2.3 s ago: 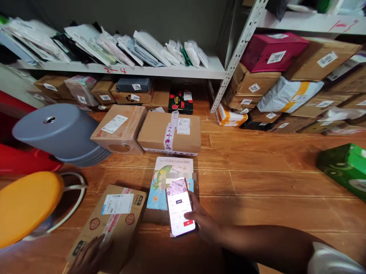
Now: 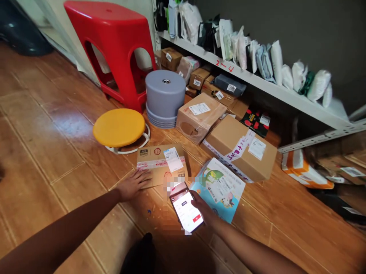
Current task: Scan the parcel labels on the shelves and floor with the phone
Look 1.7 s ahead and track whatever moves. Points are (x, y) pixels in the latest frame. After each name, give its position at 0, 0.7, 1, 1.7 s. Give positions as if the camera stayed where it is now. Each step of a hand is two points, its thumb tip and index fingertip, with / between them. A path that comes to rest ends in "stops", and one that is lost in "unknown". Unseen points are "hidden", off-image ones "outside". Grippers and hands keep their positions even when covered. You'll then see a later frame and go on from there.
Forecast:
smartphone with lit screen: (186, 208) (175, 186) stops
left hand: (144, 192)/(153, 182) (141, 193)/(150, 181) (143, 192)/(150, 181) (142, 179)/(152, 178)
right hand: (189, 202)/(184, 195) (180, 178)/(176, 174) (181, 177)/(176, 174) (181, 206)/(176, 177)

